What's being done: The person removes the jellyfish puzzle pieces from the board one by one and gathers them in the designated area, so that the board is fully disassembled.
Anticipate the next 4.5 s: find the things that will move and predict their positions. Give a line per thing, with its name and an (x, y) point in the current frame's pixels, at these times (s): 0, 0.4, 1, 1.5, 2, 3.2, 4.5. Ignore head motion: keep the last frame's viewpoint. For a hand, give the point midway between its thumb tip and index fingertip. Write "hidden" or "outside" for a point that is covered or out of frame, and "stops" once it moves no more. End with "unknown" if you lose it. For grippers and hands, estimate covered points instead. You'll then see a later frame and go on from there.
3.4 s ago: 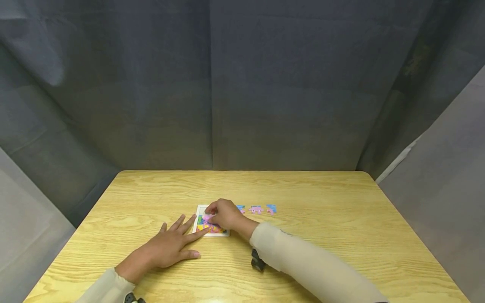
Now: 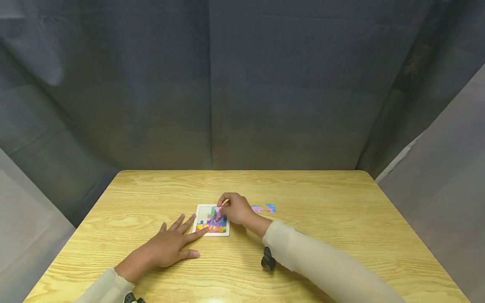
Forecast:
green and pink puzzle piece: (216, 212) (223, 214) (235, 219) (239, 221) (240, 222) hidden hidden
right hand: (227, 208) (233, 209) (246, 214) (249, 217) (250, 218) (228, 214) (221, 215)

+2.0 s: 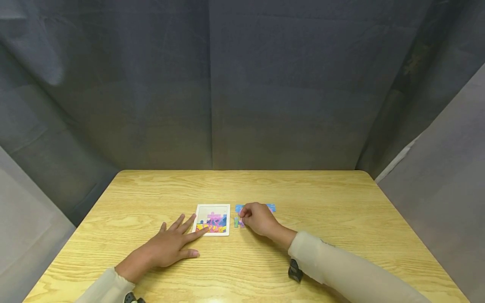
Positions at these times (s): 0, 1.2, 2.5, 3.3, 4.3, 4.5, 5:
pink and purple puzzle piece: (213, 219) (213, 219) (213, 218) (210, 215) (222, 213) (226, 213) (238, 213)
right hand: (249, 218) (227, 214) (220, 215) (217, 213) (229, 210) (233, 210) (244, 210)

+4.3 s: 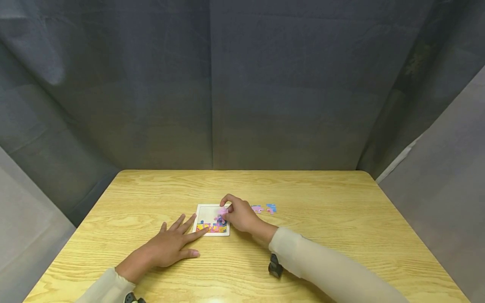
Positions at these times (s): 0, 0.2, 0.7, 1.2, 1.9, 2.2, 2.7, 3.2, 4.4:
pink and purple puzzle piece: (223, 213) (227, 213) (239, 213) (252, 214) (257, 219) stops
right hand: (229, 210) (233, 210) (245, 210) (257, 212) (263, 217) (263, 218) (263, 218) (262, 216) (235, 216)

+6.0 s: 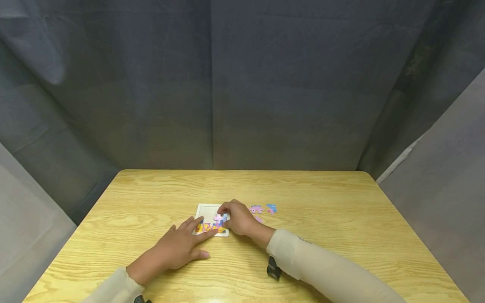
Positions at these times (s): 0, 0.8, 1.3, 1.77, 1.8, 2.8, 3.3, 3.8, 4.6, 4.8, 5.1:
pink and blue puzzle piece: (221, 218) (221, 216) (224, 212) (234, 214) (236, 213) (267, 212) (274, 219) stops
right hand: (227, 219) (227, 215) (231, 210) (241, 211) (242, 211) (273, 211) (280, 216) stops

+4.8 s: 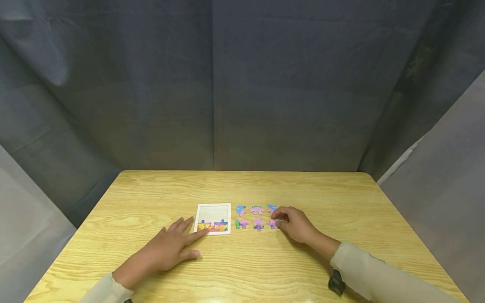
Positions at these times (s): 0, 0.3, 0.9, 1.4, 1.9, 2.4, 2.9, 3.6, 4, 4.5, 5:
right hand: (281, 219) (279, 218) (261, 212) (240, 213) (225, 216) (216, 221) (214, 225) (213, 225) (212, 224) (212, 220) (214, 217)

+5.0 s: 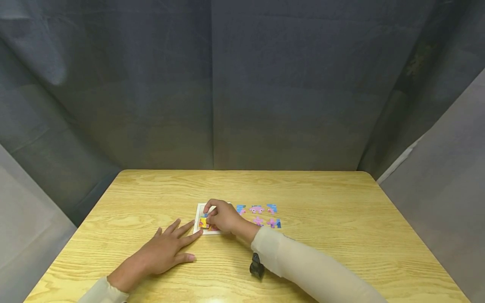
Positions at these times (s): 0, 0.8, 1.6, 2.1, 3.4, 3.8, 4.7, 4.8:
yellow corner puzzle piece with blue tab: (204, 222) (211, 221) (227, 229) (238, 238) (240, 242) stops
right hand: (214, 217) (220, 216) (236, 222) (246, 231) (248, 235) (242, 228) (223, 219) (222, 220)

